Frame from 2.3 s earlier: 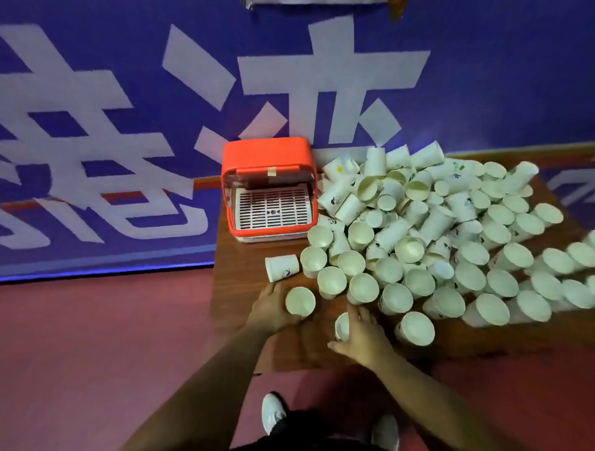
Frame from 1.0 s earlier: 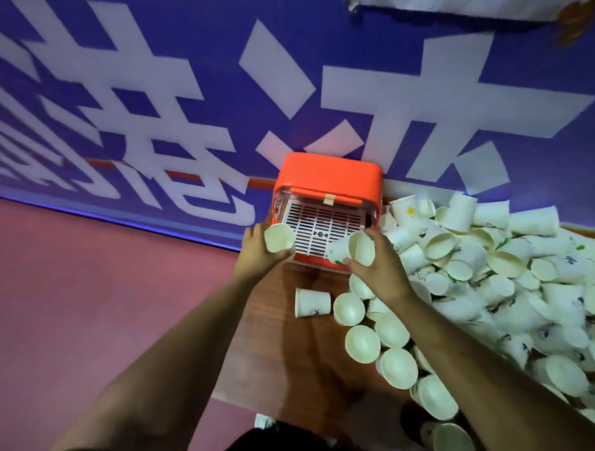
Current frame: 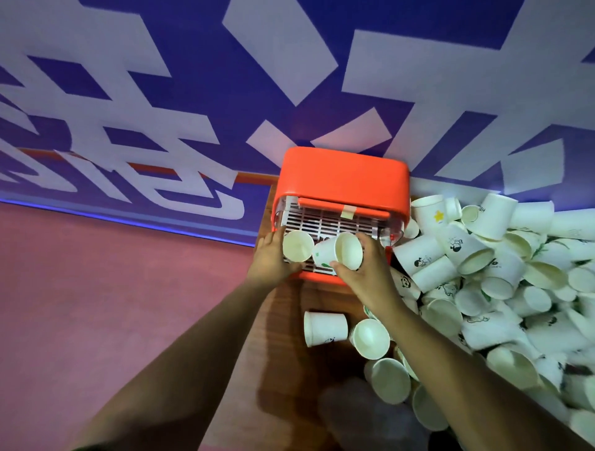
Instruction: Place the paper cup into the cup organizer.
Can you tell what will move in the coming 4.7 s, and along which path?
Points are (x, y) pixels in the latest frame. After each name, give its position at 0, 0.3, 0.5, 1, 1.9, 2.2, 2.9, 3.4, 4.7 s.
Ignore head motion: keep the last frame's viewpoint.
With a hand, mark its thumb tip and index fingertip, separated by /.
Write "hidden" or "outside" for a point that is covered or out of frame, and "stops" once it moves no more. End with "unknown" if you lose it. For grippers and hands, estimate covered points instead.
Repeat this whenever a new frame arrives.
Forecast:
white paper cup: (338, 251) (311, 240) (299, 243) (293, 250) (298, 261) (298, 261) (298, 261) hidden hidden
white paper cup: (325, 328) (325, 328) (325, 328) (325, 328) (326, 327) (307, 324) (277, 250) (295, 251) hidden
white paper cup: (370, 338) (370, 338) (370, 338) (370, 338) (369, 338) (365, 335) (358, 278) (354, 267) (296, 250)
left hand: (303, 265)/(285, 228) (273, 242)/(278, 236) (281, 240)/(282, 228) (284, 263)/(281, 241) (319, 352)/(313, 315) (307, 347)/(286, 323) (291, 261)/(269, 229) (304, 272)/(290, 230) (281, 255)/(277, 234)
right hand: (332, 264)/(352, 234) (306, 257)/(323, 224) (293, 261)/(307, 225) (290, 270)/(303, 228) (358, 365)/(374, 344) (359, 360)/(364, 355) (349, 299)/(359, 304) (345, 284)/(367, 263) (290, 267)/(311, 233)

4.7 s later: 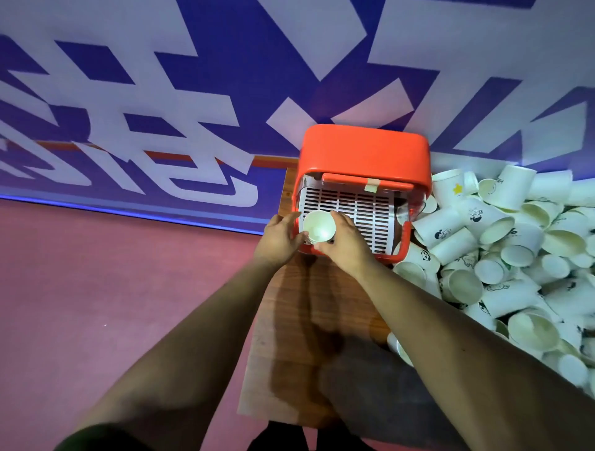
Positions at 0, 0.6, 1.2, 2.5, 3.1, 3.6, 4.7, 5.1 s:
white paper cup: (398, 347) (398, 347) (417, 348) (318, 215) (317, 223) hidden hidden hidden
white paper cup: (472, 390) (472, 390) (473, 383) (385, 235) (355, 221) (326, 218) (317, 224) (317, 224)
left hand: (306, 232)/(300, 212) (387, 357)/(376, 313) (418, 374)/(414, 328) (332, 228)/(305, 198) (319, 239)/(297, 201) (311, 218)/(307, 198) (399, 301)/(396, 294) (456, 361)/(447, 317)
right hand: (315, 243)/(333, 210) (445, 341)/(456, 326) (443, 388)/(465, 363) (373, 248)/(396, 218) (348, 233)/(369, 209) (318, 237)/(338, 204) (495, 360)/(520, 346) (487, 421)/(519, 425)

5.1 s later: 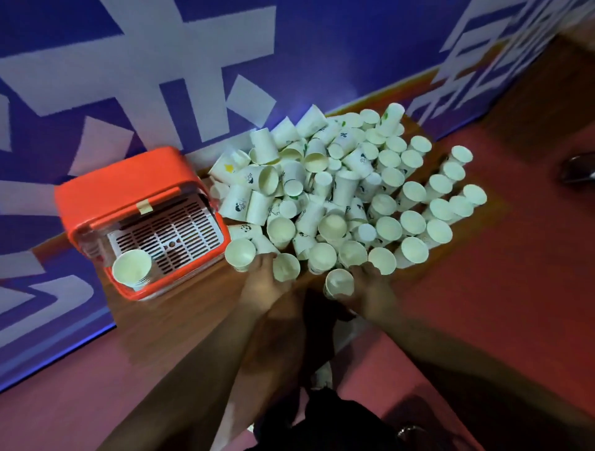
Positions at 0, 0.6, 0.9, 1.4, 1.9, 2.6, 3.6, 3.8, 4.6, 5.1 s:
white paper cup: (285, 268) (287, 268) (270, 265) (177, 265) (117, 264) (120, 274) hidden hidden hidden hidden
white paper cup: (339, 284) (332, 283) (327, 272) (259, 248) (185, 228) (132, 257) (126, 264) stops
white paper cup: (240, 254) (240, 254) (240, 254) (240, 254) (240, 254) (240, 254) (240, 254) (241, 253) (203, 287) (102, 282)
white paper cup with logo: (264, 245) (264, 245) (264, 245) (264, 245) (264, 245) (264, 245) (264, 245) (264, 245) (259, 262) (194, 255)
left hand: (294, 284)/(275, 259) (295, 286)/(280, 258) (283, 279)/(261, 248) (191, 276)/(161, 254) (136, 268)/(95, 257) (98, 272)/(97, 263) (204, 274)/(201, 270) (237, 263)/(229, 249) (214, 292)/(204, 292) (121, 290)/(82, 273)
right hand: (334, 303)/(354, 289) (333, 298)/(343, 279) (329, 284)/(335, 251) (255, 263)/(260, 228) (177, 242)/(184, 204) (127, 274)/(129, 235) (270, 255)/(275, 236) (282, 264)/(288, 246) (255, 272)/(273, 259) (193, 264)/(206, 244)

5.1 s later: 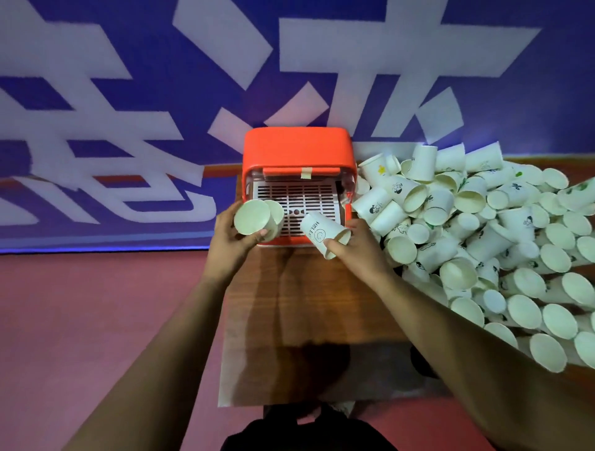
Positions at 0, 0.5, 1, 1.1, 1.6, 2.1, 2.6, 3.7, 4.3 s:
white paper cup: (253, 219) (263, 209) (261, 217) (261, 217) hidden hidden hidden hidden hidden
white paper cup with logo: (325, 233) (308, 207) (282, 206) (277, 207) (262, 214) stops
white paper cup: (471, 378) (471, 378) (471, 378) (471, 378) (471, 378) (471, 378) (471, 378) (489, 376) (459, 342)
left hand: (264, 232)/(244, 204) (271, 222)/(254, 196) (260, 228)/(253, 197) (248, 223)/(247, 205) (254, 221)/(254, 202) (266, 238)/(267, 231) (381, 302)/(376, 295) (477, 397)/(457, 348) (450, 355)/(428, 322)
right hand: (325, 241)/(339, 229) (306, 214)/(328, 202) (279, 215)/(296, 192) (272, 219)/(286, 190) (264, 230)/(265, 193) (319, 248)/(335, 225) (441, 324)/(456, 306) (484, 363)/(478, 362) (494, 361)/(495, 356)

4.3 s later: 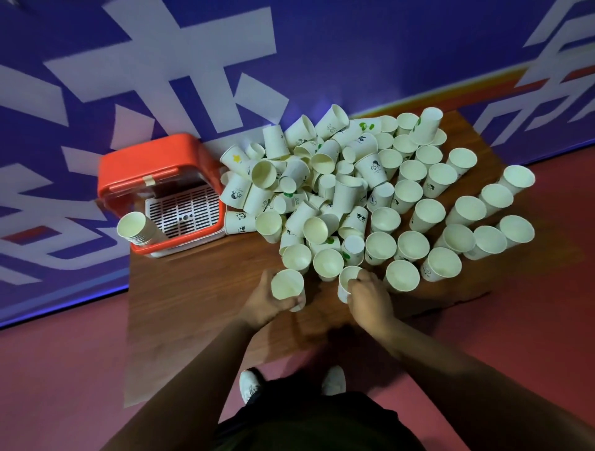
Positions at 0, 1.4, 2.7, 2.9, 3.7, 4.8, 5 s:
white paper cup: (288, 286) (103, 219) hidden hidden hidden hidden hidden
white paper cup: (351, 283) (148, 199) (130, 224) stops
white paper cup: (269, 225) (269, 225) (269, 225) (269, 225) (269, 225) (239, 218) (202, 214)
white paper cup: (315, 230) (315, 230) (315, 230) (315, 230) hidden (289, 197) (246, 187)
left hand: (298, 301)/(282, 278) (120, 226)/(103, 210) (114, 231)/(120, 218) (115, 231)/(119, 223) (237, 232)/(235, 226) (250, 228)/(228, 208) (214, 227)/(192, 205)
right hand: (352, 297)/(355, 292) (130, 206)/(153, 186) (119, 241)/(136, 212) (124, 237)/(145, 213) (291, 232)/(308, 209) (298, 184)/(294, 179) (262, 178)/(244, 166)

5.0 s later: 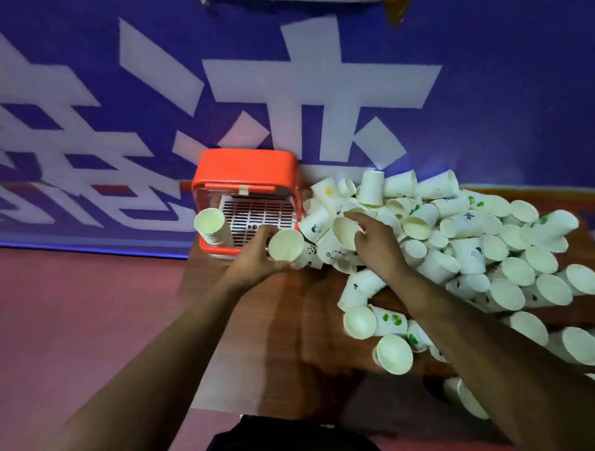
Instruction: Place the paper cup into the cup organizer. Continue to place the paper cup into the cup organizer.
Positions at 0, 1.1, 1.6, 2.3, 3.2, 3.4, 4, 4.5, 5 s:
white paper cup: (286, 246) (192, 204) (204, 222) hidden hidden hidden hidden hidden hidden
white paper cup: (342, 237) (217, 195) (210, 195) (205, 221) (220, 200) stops
left hand: (296, 267)/(280, 234) (200, 216)/(188, 188) (208, 236)/(199, 206) (194, 221)/(200, 216) (210, 214)/(213, 200) (213, 211)/(216, 196) (221, 236)/(225, 230) (306, 241)/(306, 230) (318, 238)/(313, 217)
right hand: (362, 233)/(346, 213) (214, 190)/(229, 177) (200, 204)/(224, 176) (197, 237)/(212, 208) (229, 217)/(238, 207) (229, 216)/(233, 210) (258, 236)/(262, 226) (358, 257)/(375, 246) (360, 238)/(376, 217)

